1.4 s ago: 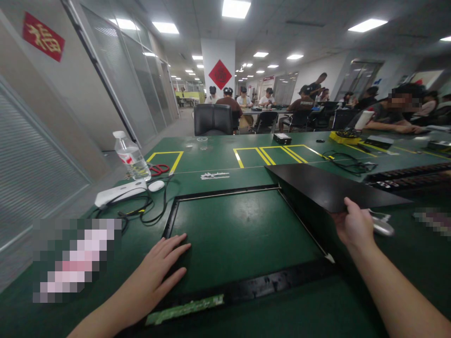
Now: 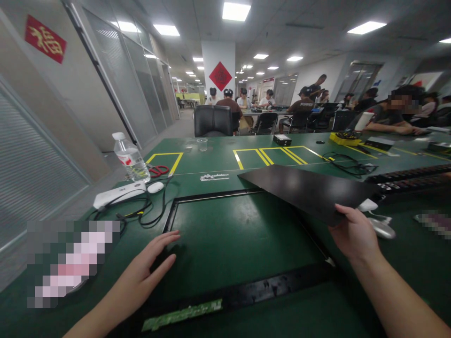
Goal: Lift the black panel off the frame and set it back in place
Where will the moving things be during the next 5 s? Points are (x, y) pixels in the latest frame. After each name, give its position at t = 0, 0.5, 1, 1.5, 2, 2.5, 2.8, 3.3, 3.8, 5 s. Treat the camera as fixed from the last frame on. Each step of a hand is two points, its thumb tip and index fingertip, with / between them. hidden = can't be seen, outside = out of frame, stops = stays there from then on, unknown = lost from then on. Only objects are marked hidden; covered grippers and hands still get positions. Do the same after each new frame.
flat black panel: (310, 190) (272, 208) (228, 230) (213, 235) (212, 235) (216, 237) (221, 237) (226, 235) (229, 236) (231, 236)
left hand: (173, 256)/(181, 238) (152, 231)/(162, 223) (156, 240)/(154, 230) (143, 240)/(138, 227) (147, 242)/(139, 228) (157, 248)/(148, 231) (163, 247)/(156, 231) (172, 251)/(166, 228) (174, 246)/(170, 228) (177, 248)/(172, 229)

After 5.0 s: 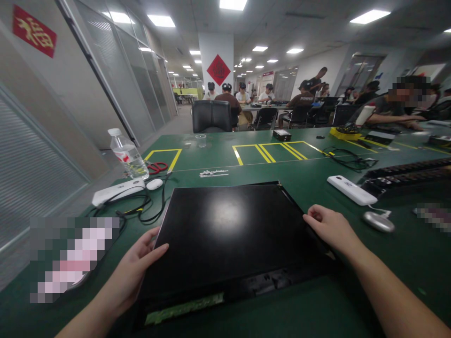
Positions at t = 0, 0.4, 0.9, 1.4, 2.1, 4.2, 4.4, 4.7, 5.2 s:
left hand: (175, 244)/(170, 225) (177, 245)/(171, 224) (177, 248)/(171, 225) (173, 240)/(168, 220) (170, 244)/(169, 236) (155, 299)/(171, 298) (155, 297)/(166, 303) stops

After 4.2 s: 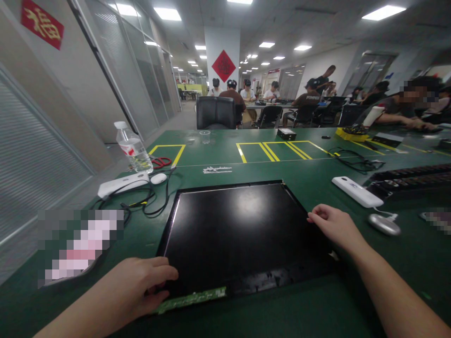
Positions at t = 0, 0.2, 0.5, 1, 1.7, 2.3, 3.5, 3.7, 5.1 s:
left hand: (161, 289)/(176, 289) (160, 287)/(171, 294) (159, 288)/(170, 296) (158, 288)/(169, 296) (164, 286)/(172, 289) (164, 283)/(175, 291) unknown

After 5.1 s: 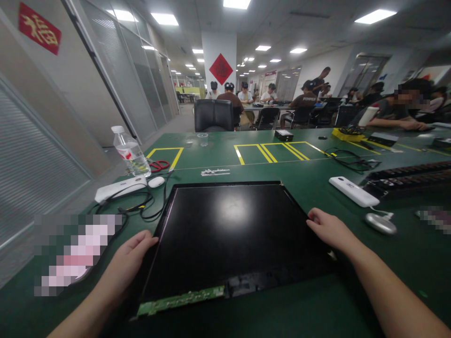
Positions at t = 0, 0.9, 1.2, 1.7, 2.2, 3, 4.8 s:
flat black panel: (232, 228) (231, 227) (231, 227) (229, 227) (229, 227) (228, 220) hidden
left hand: (162, 234)/(145, 251) (169, 236)/(163, 240) (174, 240)/(161, 229) (171, 234)/(165, 224) (169, 233)/(163, 222) (165, 248)/(159, 219) (180, 262)/(187, 237)
right hand: (309, 220)/(308, 222) (308, 221)/(307, 222) (308, 220)/(308, 222) (307, 220)/(308, 222) (307, 221)/(307, 222) (304, 212)/(302, 208) unknown

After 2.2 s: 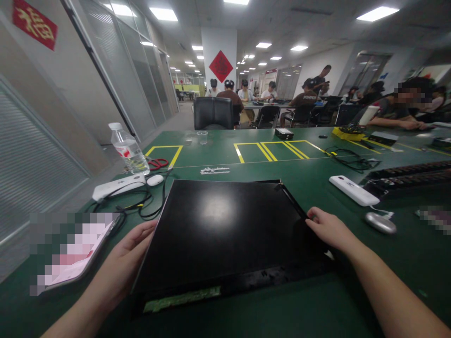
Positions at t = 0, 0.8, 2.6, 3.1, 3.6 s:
flat black panel: (228, 226) (228, 219) hidden (343, 187) hidden
left hand: (167, 232)/(161, 221) (163, 248)/(157, 218) (178, 261)/(186, 236) (180, 264)/(190, 245) (181, 266)/(191, 252)
right hand: (308, 220)/(307, 221) (305, 211)/(302, 207) unknown

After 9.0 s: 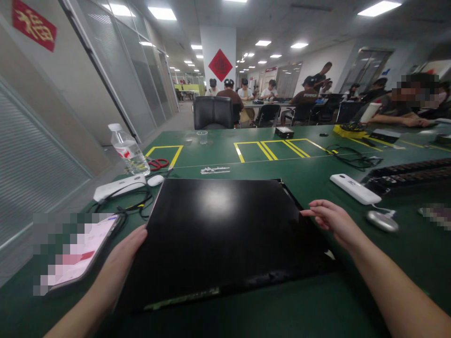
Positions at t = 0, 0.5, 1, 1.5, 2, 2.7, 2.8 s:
left hand: (150, 225)/(156, 221) (159, 222)/(168, 220) (163, 224)/(170, 225) (168, 224)/(173, 228) (164, 224)/(173, 226) (169, 225)/(171, 229) (169, 225)/(171, 227)
right hand: (309, 208)/(311, 206) (306, 210)/(309, 208) (302, 212)/(306, 213) (301, 220)/(300, 223) stops

